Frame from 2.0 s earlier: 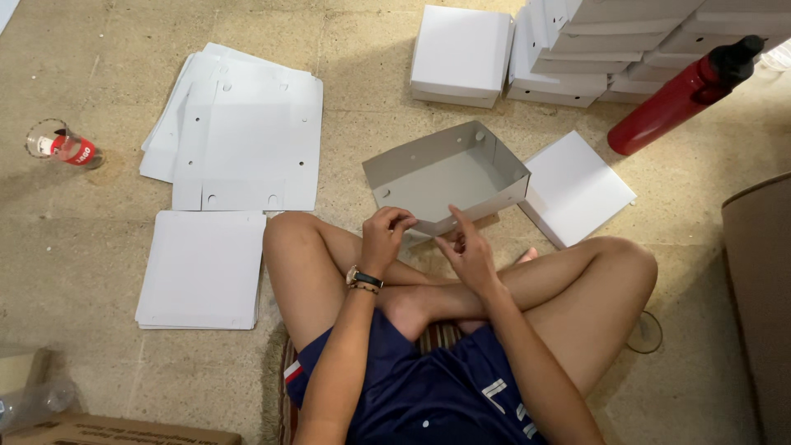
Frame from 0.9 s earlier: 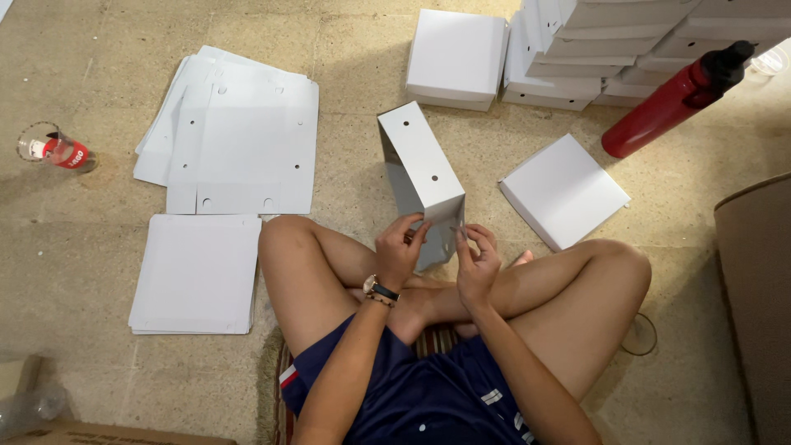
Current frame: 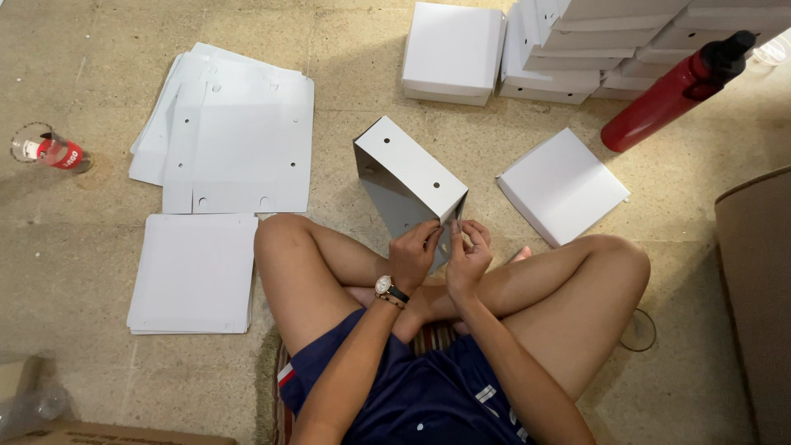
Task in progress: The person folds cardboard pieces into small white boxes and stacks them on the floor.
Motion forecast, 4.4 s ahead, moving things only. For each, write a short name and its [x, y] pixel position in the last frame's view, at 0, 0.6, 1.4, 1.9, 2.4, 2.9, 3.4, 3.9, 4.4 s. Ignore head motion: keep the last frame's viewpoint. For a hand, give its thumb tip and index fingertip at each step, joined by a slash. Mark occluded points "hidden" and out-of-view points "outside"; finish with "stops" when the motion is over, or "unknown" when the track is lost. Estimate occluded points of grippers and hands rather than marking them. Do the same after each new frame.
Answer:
white cardboard box base with grey inside: [410, 185] [415, 184] [410, 181] [414, 177] [435, 178] [431, 182] [425, 176] [426, 177] [417, 177]
left hand: [441, 227]/[438, 226] [447, 232]/[446, 222] [444, 225]/[452, 213] [440, 230]/[459, 210] [416, 256]/[429, 239] [437, 230]/[427, 230] [422, 223]/[419, 225] [415, 220]/[411, 225] [423, 217]/[420, 220]
right hand: [454, 225]/[455, 222] [455, 225]/[456, 222] [457, 239]/[466, 222] [451, 242]/[467, 212] [470, 212]/[477, 212] [448, 227]/[451, 230] [446, 237]/[446, 228] [448, 240]/[447, 234] [439, 237]/[440, 230]

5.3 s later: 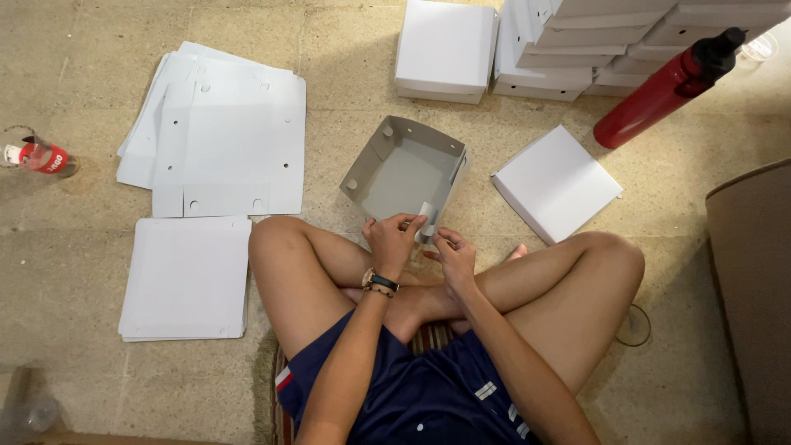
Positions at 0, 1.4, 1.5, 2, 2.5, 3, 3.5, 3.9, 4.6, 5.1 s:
white cardboard box base with grey inside: [404, 177] [411, 173] [411, 179] [405, 188] [414, 210] [417, 205] [407, 194] stops
white cardboard box lid: [556, 184] [556, 184] [556, 184] [556, 184] [556, 184] [556, 184] [550, 184] [542, 180] [535, 177] [519, 170]
left hand: [424, 216]/[420, 219] [432, 239]/[434, 219] [432, 237]/[435, 222] [437, 246]/[428, 221] [445, 279]/[439, 275] [428, 212]/[414, 198] [358, 210]/[352, 179] [359, 211]/[348, 181] [350, 176]/[344, 150] [353, 179]/[347, 155]
right hand: [433, 238]/[434, 230] [435, 237]/[438, 229] [438, 239]/[439, 231] [445, 233]/[469, 212] [456, 191]/[470, 185] [465, 175]/[464, 181] [548, 188]/[600, 206] [546, 192]/[583, 209] [548, 184]/[586, 203] [533, 179]/[552, 179]

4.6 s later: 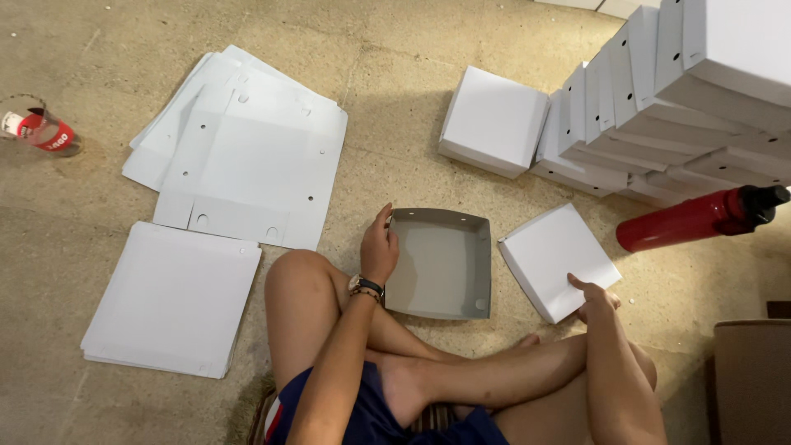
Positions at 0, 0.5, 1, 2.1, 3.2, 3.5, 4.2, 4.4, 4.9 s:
white cardboard box base with grey inside: [436, 263] [437, 262] [434, 266] [449, 327] [450, 320] [445, 316] [450, 312] stops
white cardboard box lid: [559, 262] [546, 253] [535, 255] [453, 270] [458, 266] stops
left hand: [389, 231]/[389, 204] [391, 235]/[390, 209] [413, 263]/[396, 248] [403, 304]/[386, 284] [406, 295]/[392, 291] [408, 296]/[392, 289] [512, 223]/[502, 206] [511, 229]/[502, 221] [508, 225]/[503, 221]
right hand: [571, 273]/[603, 298] [560, 267]/[575, 268] [578, 267]/[597, 265] [499, 264]/[514, 259] [488, 302]/[500, 299] [483, 302]/[499, 295] [501, 240]/[509, 239] [501, 238]/[509, 233] [503, 231]/[506, 226]

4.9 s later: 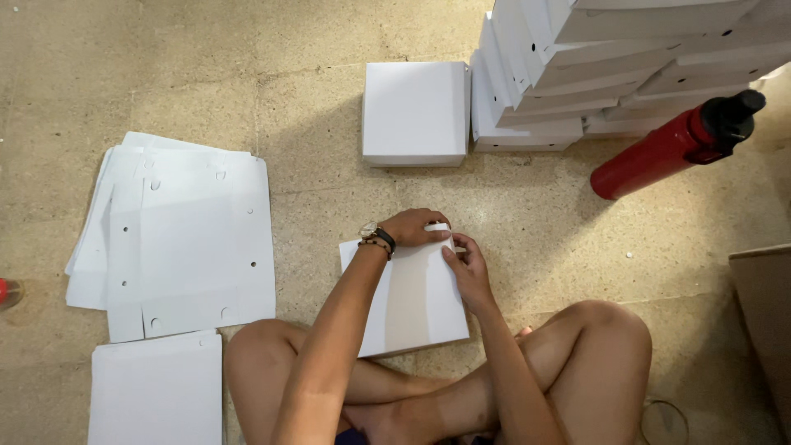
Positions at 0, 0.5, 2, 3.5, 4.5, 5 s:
white cardboard box base with grey inside: [414, 350] [413, 350] [437, 159] stops
white cardboard box lid: [407, 293] [403, 292] [435, 100] stops
white and grey cardboard lid blank: [157, 394] [157, 394] [157, 394] [185, 377] [150, 370] [448, 260]
left hand: [452, 234]/[450, 227] [423, 226]/[406, 207] [373, 174]/[353, 157] outside outside [296, 322]/[289, 301]
right hand: [445, 246]/[451, 235] [445, 249]/[454, 245] [479, 183]/[498, 168] [191, 375]/[194, 335] [174, 369]/[185, 342] [503, 319]/[519, 303]

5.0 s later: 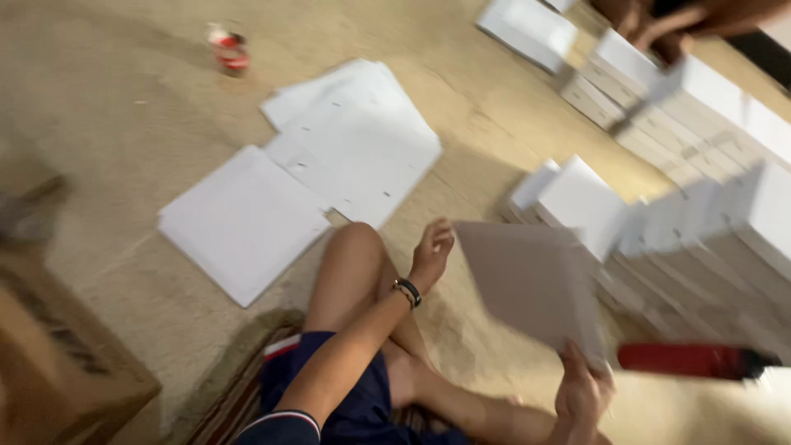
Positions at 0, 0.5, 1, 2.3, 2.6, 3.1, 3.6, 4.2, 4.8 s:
white and grey cardboard lid blank: [529, 287] [498, 300] [510, 312] [517, 312] [515, 304] [523, 281] [520, 280] [509, 279] [514, 282]
left hand: [446, 232]/[440, 220] [449, 300]/[437, 283] [472, 348]/[478, 339] [501, 349]/[504, 339] [495, 339]/[505, 341] [494, 316]/[498, 316] [506, 327]/[506, 325] [507, 331]/[507, 330] [510, 334]/[512, 332]
right hand: [562, 336]/[574, 337] [492, 359]/[503, 330] [506, 357]/[511, 336] [502, 347]/[502, 348] [497, 348]/[508, 340] [495, 339]/[502, 336] [517, 342]/[515, 336] stops

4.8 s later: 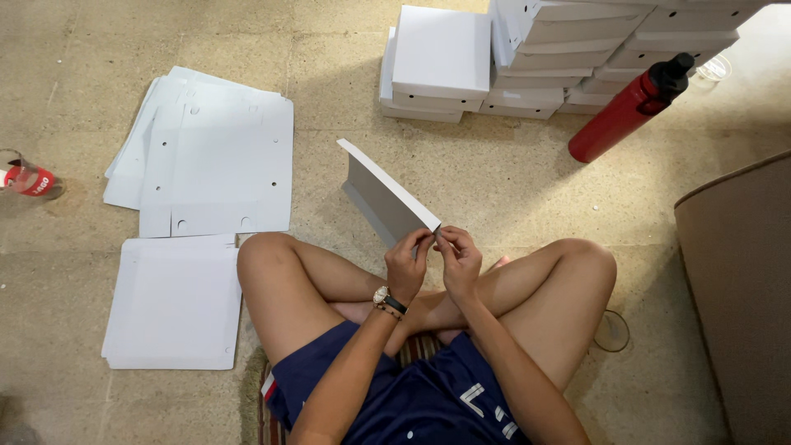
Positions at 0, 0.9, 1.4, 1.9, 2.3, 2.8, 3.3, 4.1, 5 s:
white and grey cardboard lid blank: [388, 194] [391, 181] [379, 184] [377, 206] [376, 206] [380, 210] [385, 216] [380, 207] [384, 202]
left hand: [430, 236]/[431, 233] [414, 184]/[413, 183] [388, 187]/[369, 184] [423, 239]/[412, 233] [413, 240]/[412, 235] [420, 263]/[415, 238] [419, 269]/[412, 261] [419, 253]/[418, 247] [415, 252]/[427, 234]
right hand: [439, 236]/[438, 233] [415, 259]/[440, 221] [428, 251]/[431, 248] [420, 253]/[419, 250] [411, 260]/[414, 251] [425, 255]/[423, 249] [427, 252]/[427, 250] [426, 247]/[427, 245] [431, 247]/[434, 230]

